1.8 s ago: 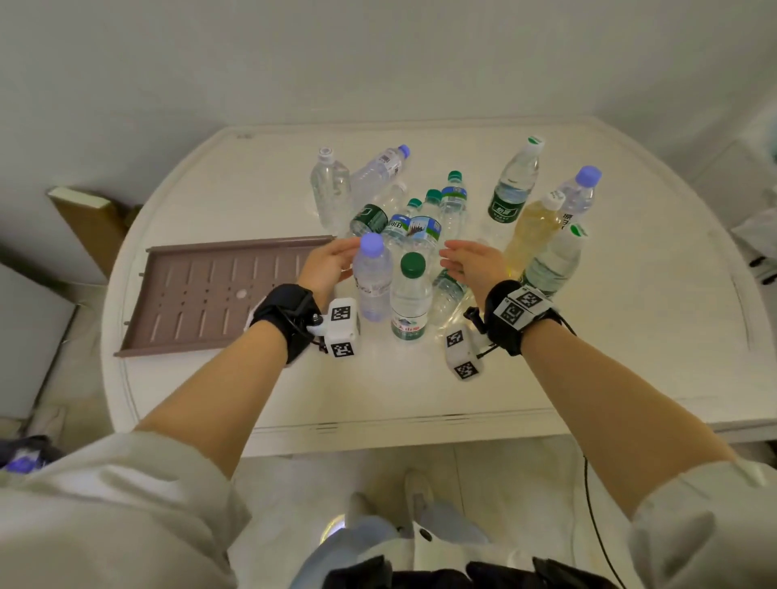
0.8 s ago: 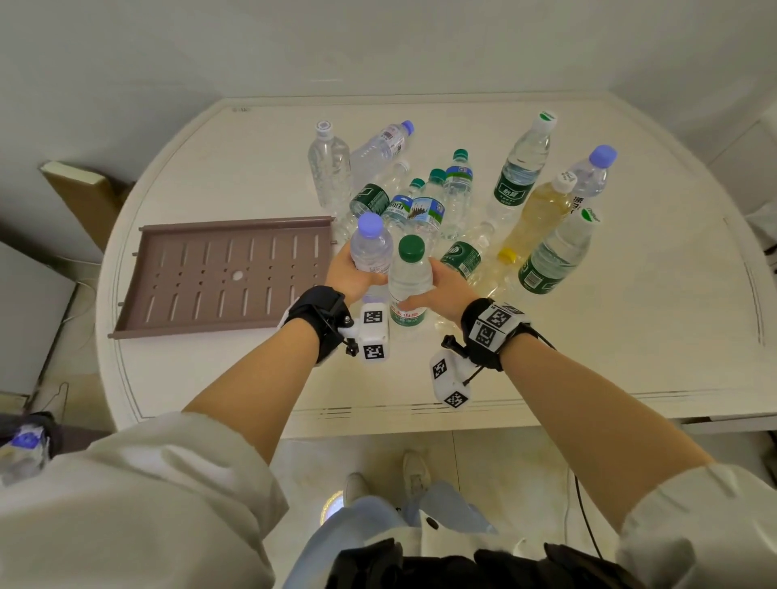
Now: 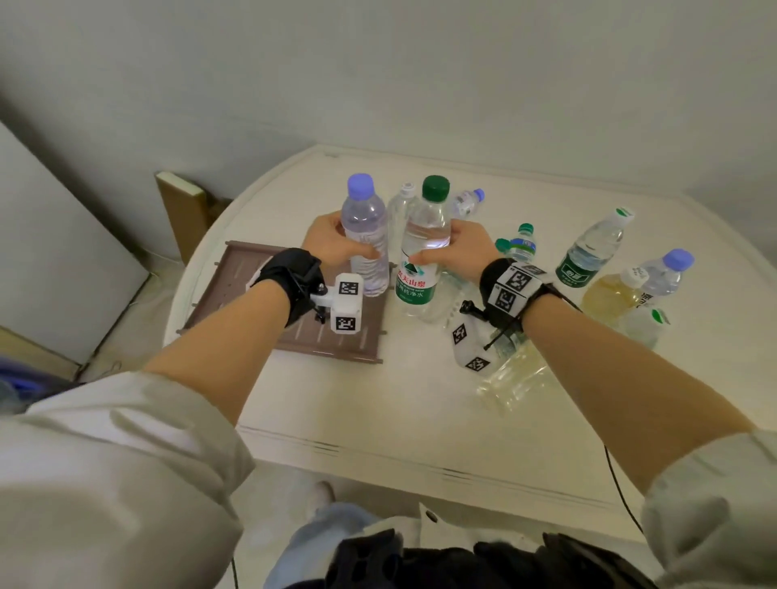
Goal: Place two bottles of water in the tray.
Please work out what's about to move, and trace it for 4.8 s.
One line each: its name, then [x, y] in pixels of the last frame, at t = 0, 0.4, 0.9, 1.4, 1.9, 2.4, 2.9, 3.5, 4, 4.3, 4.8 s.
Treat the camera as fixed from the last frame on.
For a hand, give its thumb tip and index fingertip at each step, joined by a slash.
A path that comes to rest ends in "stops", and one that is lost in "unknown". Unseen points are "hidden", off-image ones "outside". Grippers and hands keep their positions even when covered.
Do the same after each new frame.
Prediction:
purple-capped water bottle: [365, 237] [254, 215] [215, 210] [221, 225] [224, 227] [217, 222] [223, 229] stops
dark-green-capped water bottle: [424, 243] [321, 223] [270, 218] [255, 223] stops
left hand: [375, 257]/[369, 234] [265, 233]/[261, 214] [227, 225]/[220, 209] [227, 238]/[224, 226] [228, 240]/[229, 230] [227, 239]/[224, 232] [193, 155]/[174, 132] [458, 141]/[459, 133] [511, 254]/[498, 246] [492, 275]/[483, 281] [497, 288]/[478, 287]
right hand: [412, 260]/[420, 237] [307, 231]/[330, 220] [249, 227]/[283, 216] [238, 228]/[273, 220] [232, 232]/[269, 222] [247, 236]/[287, 213] [336, 191]/[352, 187] [577, 170]/[577, 171] [615, 222]/[618, 220] [563, 254]/[566, 258] [529, 305]/[538, 314]

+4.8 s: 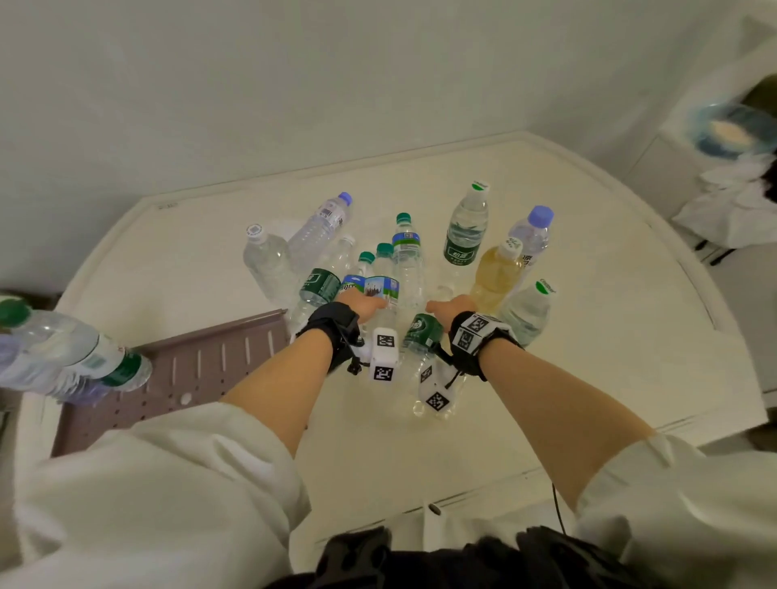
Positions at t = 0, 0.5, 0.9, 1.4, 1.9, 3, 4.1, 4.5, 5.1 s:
teal-capped bottle with blue label: [381, 298] [383, 290] [383, 286] [361, 266] [215, 241] outside outside outside outside
white-capped bottle with green label: [421, 336] [420, 331] [417, 323] [413, 279] [276, 241] [39, 391] [69, 393] [46, 403] [74, 399]
left hand: [389, 301]/[372, 304] [408, 304]/[369, 299] [400, 298]/[377, 296] [382, 288]/[360, 271] [249, 262]/[213, 235] [4, 424]/outside [30, 419]/outside [11, 417]/outside outside
right hand: [426, 304]/[439, 306] [402, 313]/[432, 305] [402, 309]/[425, 308] [395, 269]/[425, 252] [247, 233]/[275, 202] [26, 401]/[66, 346] [27, 424]/[99, 371] [41, 419]/[99, 356] [94, 274]/[147, 245]

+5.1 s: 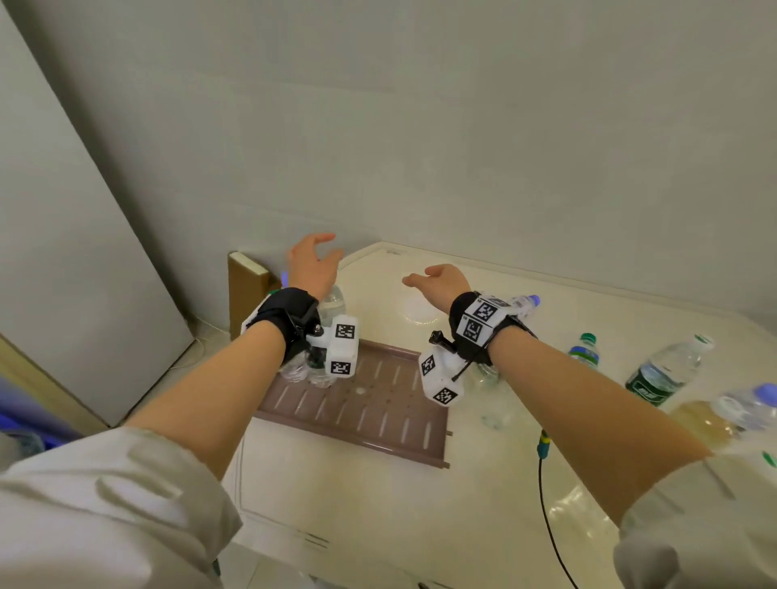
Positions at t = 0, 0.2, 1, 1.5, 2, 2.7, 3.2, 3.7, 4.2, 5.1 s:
teal-capped bottle with blue label: [520, 382] [520, 382] [520, 382] [520, 382] [523, 379] [529, 398] [531, 387] [487, 347] [356, 338] [257, 364]
yellow-capped clear bottle: [586, 510] [586, 510] [586, 510] [586, 510] [611, 475] [587, 453] [597, 417] [540, 353] [403, 327] [307, 361]
left hand: [338, 251]/[334, 237] [417, 246]/[419, 236] [540, 353]/[531, 349] [530, 383]/[519, 382] [534, 396]/[505, 370] [539, 423]/[522, 410] [536, 419]/[529, 404] [498, 381]/[483, 342] [378, 355]/[360, 331] [279, 379]/[266, 356]
right hand: [403, 277]/[426, 273] [483, 266]/[499, 265] [642, 355]/[642, 361] [625, 415]/[626, 423] [608, 453]/[642, 474] [572, 438]/[595, 465] [572, 399]/[585, 424] [523, 346]/[531, 343] [388, 332]/[407, 307] [290, 375]/[317, 349]

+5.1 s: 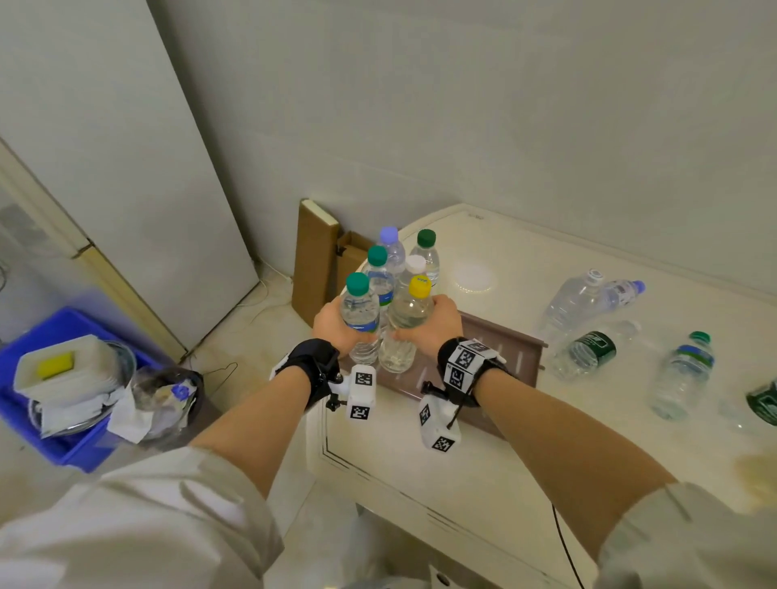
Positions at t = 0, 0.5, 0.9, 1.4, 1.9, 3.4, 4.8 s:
yellow-capped clear bottle: [407, 323] [396, 328] [393, 333] [407, 324] stops
bottle of yellow drink: outside outside outside outside outside outside [744, 449]
left hand: [378, 337]/[363, 311] [379, 328]/[367, 305] [379, 333]/[370, 314] [391, 288]/[369, 250] [533, 220]/[534, 205] outside outside/[761, 434]
right hand: [392, 336]/[418, 312] [370, 341]/[409, 321] [364, 339]/[405, 321] [392, 327]/[424, 310] [579, 269]/[587, 265] outside outside

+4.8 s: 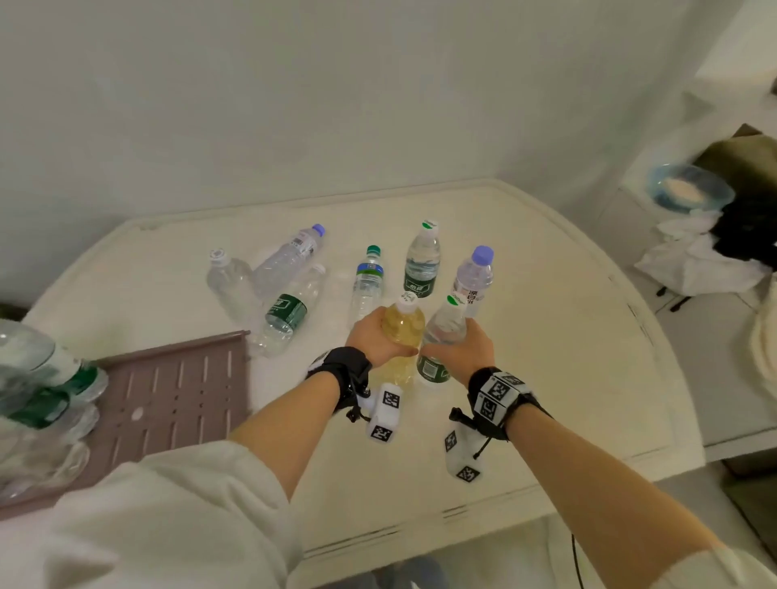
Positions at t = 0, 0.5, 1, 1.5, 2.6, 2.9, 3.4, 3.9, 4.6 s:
bottle of yellow drink: [399, 336] [271, 323] [88, 352] [75, 342] [82, 338] [71, 336] [76, 339] stops
green-label bottle with white-green cap: [442, 340] [331, 315] [163, 334] [129, 332] [128, 332] [121, 338] [123, 321] stops
left hand: [419, 351]/[398, 321] [304, 326]/[278, 299] [137, 350]/[106, 336] [110, 339]/[88, 328] [100, 325]/[61, 321] [76, 321]/[55, 323] [55, 272]/outside [253, 189]/[247, 178] [310, 233]/[301, 245]
right hand: [424, 347]/[444, 328] [312, 321]/[341, 291] [155, 338]/[176, 306] [119, 340]/[141, 312] [114, 335]/[151, 305] [101, 346]/[143, 306] [150, 285]/[191, 268] [339, 180]/[352, 170] [393, 225]/[404, 222]

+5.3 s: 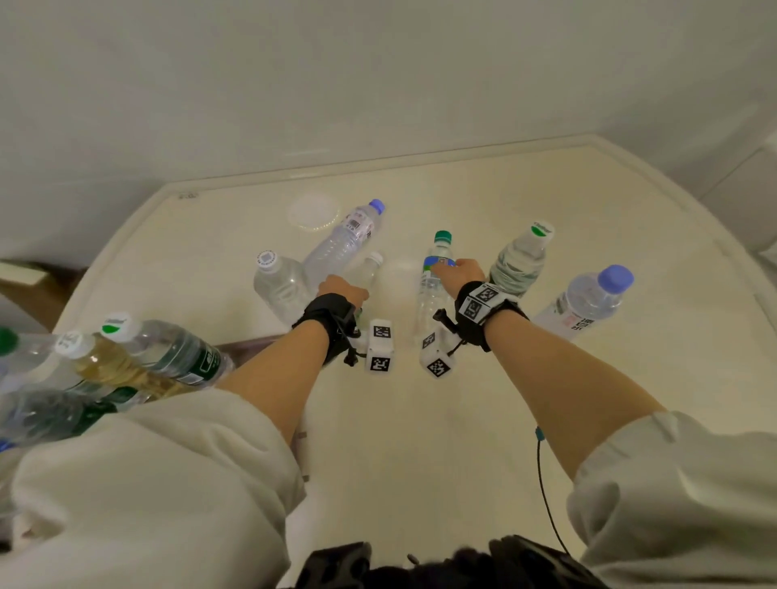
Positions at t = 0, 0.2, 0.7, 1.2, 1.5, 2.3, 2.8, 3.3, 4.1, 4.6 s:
green-label bottle with white-green cap: [354, 289] [353, 292] [371, 312] [349, 319] [265, 307] [45, 427] [52, 450] [48, 457] [48, 444] [48, 436]
teal-capped bottle with blue label: [435, 282] [436, 280] [432, 292] [408, 295] [343, 275] [100, 394] [114, 419] [126, 426] [76, 453] [76, 453]
left hand: [369, 292]/[355, 297] [370, 305]/[333, 285] [389, 321]/[370, 317] [373, 340]/[348, 295] [307, 319]/[275, 263] [118, 409]/[53, 363] [107, 424]/[45, 391] [104, 416]/[49, 380] [64, 360]/[21, 315] [230, 275]/[191, 225]
right hand: [431, 264]/[444, 272] [420, 274]/[450, 276] [409, 298]/[431, 295] [382, 314]/[401, 304] [317, 300]/[333, 276] [134, 394]/[161, 349] [130, 432]/[179, 367] [154, 426]/[205, 374] [157, 404]/[209, 339] [313, 292]/[343, 271]

